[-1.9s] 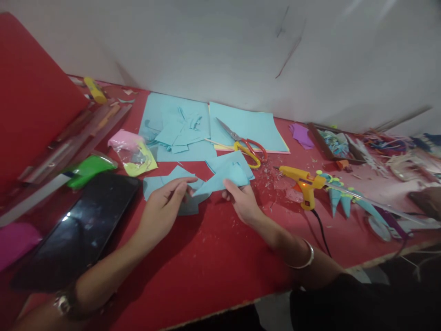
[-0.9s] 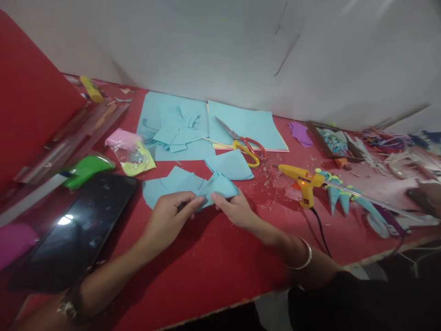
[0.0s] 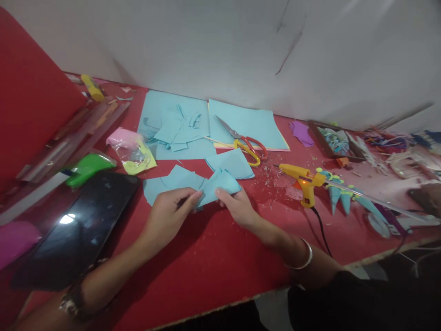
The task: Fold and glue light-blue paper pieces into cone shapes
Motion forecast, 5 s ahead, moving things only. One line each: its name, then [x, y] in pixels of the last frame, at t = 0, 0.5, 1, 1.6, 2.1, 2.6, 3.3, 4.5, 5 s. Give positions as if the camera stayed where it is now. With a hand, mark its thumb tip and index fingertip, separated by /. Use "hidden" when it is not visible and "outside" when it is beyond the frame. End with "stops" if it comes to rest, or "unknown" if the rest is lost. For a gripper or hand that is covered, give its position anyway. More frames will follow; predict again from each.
light-blue paper cone: [218, 187] [218, 185] [222, 182] [225, 187] [226, 191] [230, 189] hidden [216, 196] [212, 197]
left hand: [200, 192]/[194, 212] [195, 188]/[194, 213] [195, 189]/[187, 206] [205, 198]/[193, 218] [200, 193]/[196, 224] [193, 186]/[198, 180] [185, 182]/[182, 205] [206, 204]/[192, 219] [205, 201]/[195, 221]
right hand: [214, 190]/[223, 200] [219, 185]/[224, 193] [223, 180]/[227, 189] [210, 194]/[216, 202] [208, 196]/[212, 211] [212, 192]/[217, 209] unknown

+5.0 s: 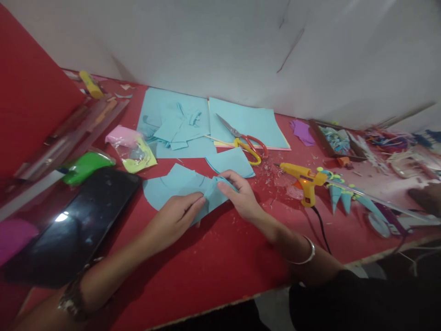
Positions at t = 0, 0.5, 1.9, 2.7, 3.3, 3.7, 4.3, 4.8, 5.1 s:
light-blue paper cone: [212, 196] [207, 189] [205, 202] [189, 185] [183, 179] [184, 180] [163, 158] [123, 83] [169, 104]
scissors with red and yellow handles: [243, 141] [243, 141] [243, 141] [239, 136] [235, 129] [276, 68] [259, 164] [236, 190] [234, 190]
left hand: [205, 199]/[195, 220] [197, 192]/[187, 212] [211, 212]/[209, 195] [186, 177]/[188, 206] [193, 185]/[189, 198] [192, 185]/[186, 200] [174, 163]/[176, 189] [137, 90]/[149, 129] [178, 117]/[163, 160]
right hand: [217, 184]/[217, 183] [215, 190]/[207, 170] [212, 190]/[210, 192] [243, 140]/[243, 136] [239, 135]/[242, 131] [264, 86]/[267, 87] [240, 180]/[242, 169] [220, 201]/[234, 189] [217, 202]/[231, 191]

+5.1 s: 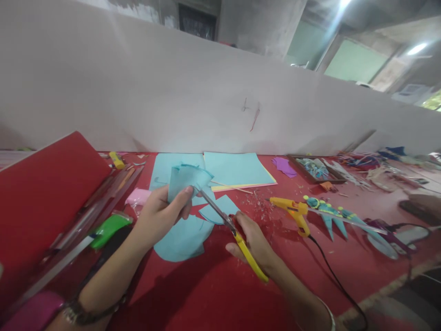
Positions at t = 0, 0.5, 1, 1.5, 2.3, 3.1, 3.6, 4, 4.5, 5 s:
light-blue paper cone: [186, 181] [194, 189] [197, 189] [197, 189] [202, 197] [197, 194] [177, 185] [177, 194] [176, 212] [180, 225]
scissors with red and yellow handles: [235, 231] [235, 235] [237, 236] [238, 236] [237, 237] [233, 241] [227, 237] [223, 240] stops
left hand: [192, 188]/[182, 215] [198, 196]/[184, 222] [189, 184]/[186, 218] [193, 194]/[183, 212] [197, 205]/[182, 221] [198, 193]/[187, 207] [174, 179]/[173, 192] unknown
right hand: [222, 244]/[233, 231] [224, 247]/[236, 240] [226, 243]/[237, 240] [226, 242]/[237, 243] [226, 248]/[234, 239] [218, 250]/[238, 247] [217, 248]/[235, 244] [217, 252]/[231, 243] stops

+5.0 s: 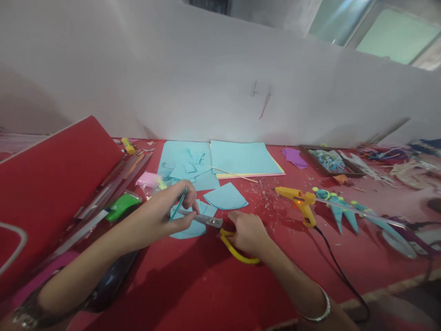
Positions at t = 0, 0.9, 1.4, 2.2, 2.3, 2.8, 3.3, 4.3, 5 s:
light-blue paper cone: [179, 203] [194, 230] [198, 238] [194, 229] [196, 226] [198, 232] [197, 234] [192, 236] [193, 237]
scissors with red and yellow handles: [222, 225] [218, 215] stops
left hand: [193, 210]/[184, 206] [214, 238]/[207, 206] [217, 246]/[218, 210] [200, 227]/[215, 213] [198, 224]/[213, 214] [215, 241]/[210, 222] [211, 239]/[210, 215] [207, 236]/[203, 229] [210, 238]/[200, 231]
right hand: [219, 234]/[231, 228] [226, 221]/[222, 207] [216, 241]/[201, 224] [218, 239]/[200, 219] [217, 237]/[201, 219] [218, 236]/[205, 230] [219, 234]/[204, 227] [220, 237]/[201, 230] [220, 237]/[202, 234]

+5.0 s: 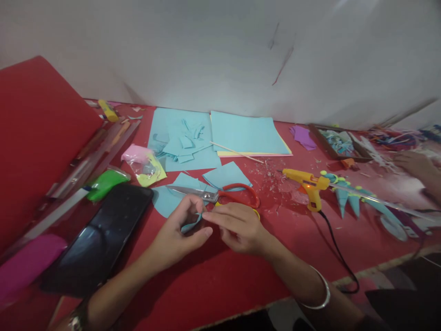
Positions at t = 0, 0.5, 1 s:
light-blue paper cone: [192, 223] [201, 229] [204, 235]
left hand: [211, 225]/[199, 217] [218, 234]/[213, 221] [220, 245]/[219, 218]
right hand: [222, 223]/[202, 220] [219, 227]/[207, 230] [208, 245]/[201, 241]

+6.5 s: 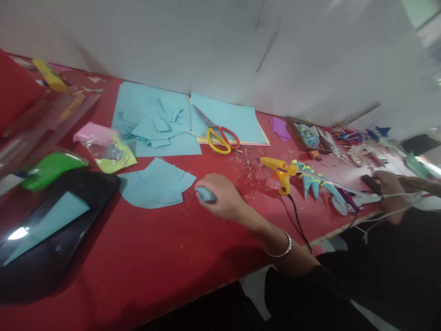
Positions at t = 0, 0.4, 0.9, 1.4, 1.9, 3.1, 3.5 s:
fan-shaped light-blue paper piece: [206, 194] [201, 195] [198, 198] [189, 197] [191, 204] [193, 197] [190, 196]
right hand: [196, 194]/[195, 192] [197, 199]/[191, 193] [193, 207]/[189, 189] [198, 205]/[188, 209] [209, 211]/[204, 204] [216, 197]/[212, 195] [210, 197]/[212, 201]

